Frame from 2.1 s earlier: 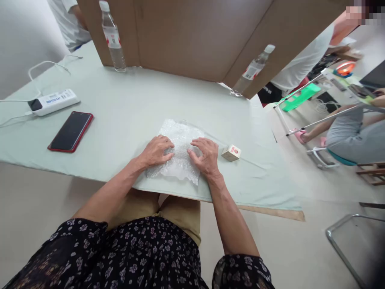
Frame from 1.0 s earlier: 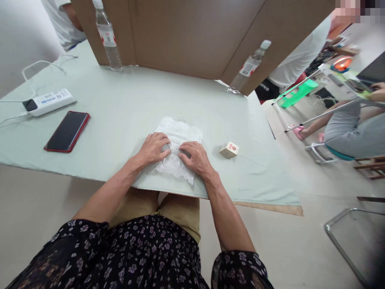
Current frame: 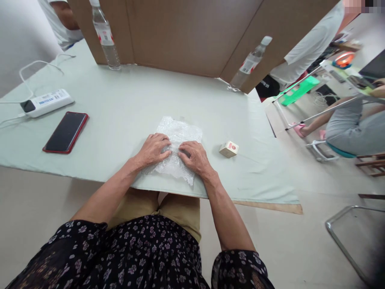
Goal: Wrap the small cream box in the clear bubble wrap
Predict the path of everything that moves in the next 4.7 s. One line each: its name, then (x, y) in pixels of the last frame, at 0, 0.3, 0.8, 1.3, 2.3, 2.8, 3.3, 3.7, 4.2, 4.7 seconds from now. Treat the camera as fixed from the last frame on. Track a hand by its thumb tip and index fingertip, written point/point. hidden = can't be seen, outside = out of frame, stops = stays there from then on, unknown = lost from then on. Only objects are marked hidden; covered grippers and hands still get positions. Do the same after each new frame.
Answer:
small cream box: (229, 149) (229, 149) (229, 149) (229, 149) (229, 149) (229, 149) (229, 149) (229, 149) (229, 149) (213, 142)
right hand: (179, 153)/(177, 151) (179, 153)/(177, 151) (180, 153)/(177, 151) (181, 153)/(178, 151) (181, 152)/(177, 150) (180, 153)/(178, 150) (181, 152)/(179, 152) (181, 152)/(179, 152) (191, 147)/(187, 145) (205, 145)/(210, 129)

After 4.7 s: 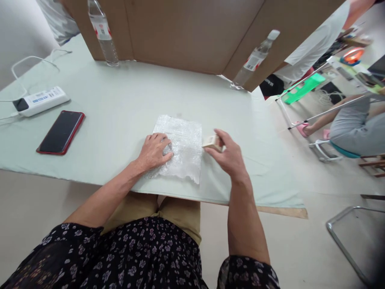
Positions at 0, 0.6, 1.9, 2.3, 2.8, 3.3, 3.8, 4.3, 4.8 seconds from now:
small cream box: (214, 143) (175, 144) (177, 146) (175, 150) (171, 150) hidden hidden hidden hidden
clear bubble wrap sheet: (178, 149) (178, 149) (177, 135) (176, 140) stops
left hand: (169, 153)/(171, 146) (168, 154)/(171, 142) (173, 140)/(168, 142) (168, 146)/(164, 148) (162, 144)/(153, 149) (159, 143)/(150, 146) (158, 143)/(150, 141) (157, 143)/(149, 152) (160, 142)/(156, 143)
right hand: (206, 147)/(211, 130) (176, 150)/(175, 136) (182, 141)/(184, 143) (181, 147)/(184, 150) (175, 156)/(171, 148) (174, 152)/(171, 149) stops

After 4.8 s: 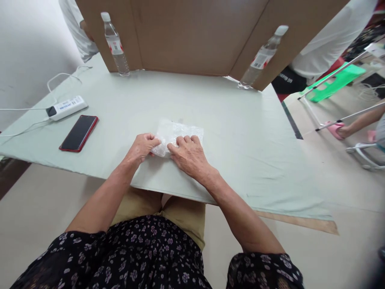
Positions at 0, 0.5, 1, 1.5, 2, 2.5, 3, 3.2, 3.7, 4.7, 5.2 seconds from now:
clear bubble wrap sheet: (177, 138) (186, 143) (186, 143) (187, 142) (180, 136) (183, 141) (182, 137) (182, 138) (182, 137) (179, 151) (179, 149)
left hand: (162, 141)/(158, 142) (174, 147)/(176, 144) (176, 148)/(179, 145) (177, 149)/(180, 146) (176, 151)/(183, 138) (177, 152)/(183, 139) (176, 152)/(187, 138) (176, 152)/(187, 140) (176, 151)/(186, 148) (177, 153)/(181, 141) (174, 154)/(182, 141)
right hand: (175, 151)/(172, 150) (199, 155)/(203, 149) (195, 153)/(206, 145) (191, 149)/(202, 136) (177, 150)/(180, 135) (188, 147)/(190, 135) (179, 133)/(185, 135) (185, 131)/(188, 138) (183, 131)/(186, 136) (180, 154)/(173, 148) (181, 152)/(176, 143)

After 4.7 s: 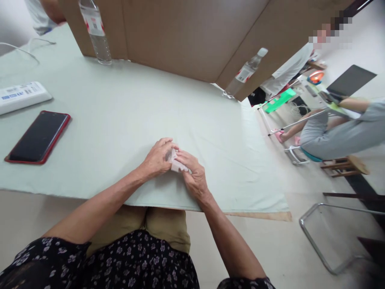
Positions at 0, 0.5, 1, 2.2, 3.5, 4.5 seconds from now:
clear bubble wrap sheet: (177, 161) (178, 158) (177, 151) (176, 149) (177, 155) (175, 154)
left hand: (174, 162)/(178, 149) (173, 164)/(179, 149) (175, 154)/(177, 148) (180, 153)/(179, 140) (179, 158)/(178, 143) (176, 151)/(176, 143)
right hand: (180, 165)/(172, 158) (179, 162)/(173, 152) (175, 162)/(175, 142) (178, 151)/(181, 138) (185, 141)/(181, 137) (180, 149)/(180, 151)

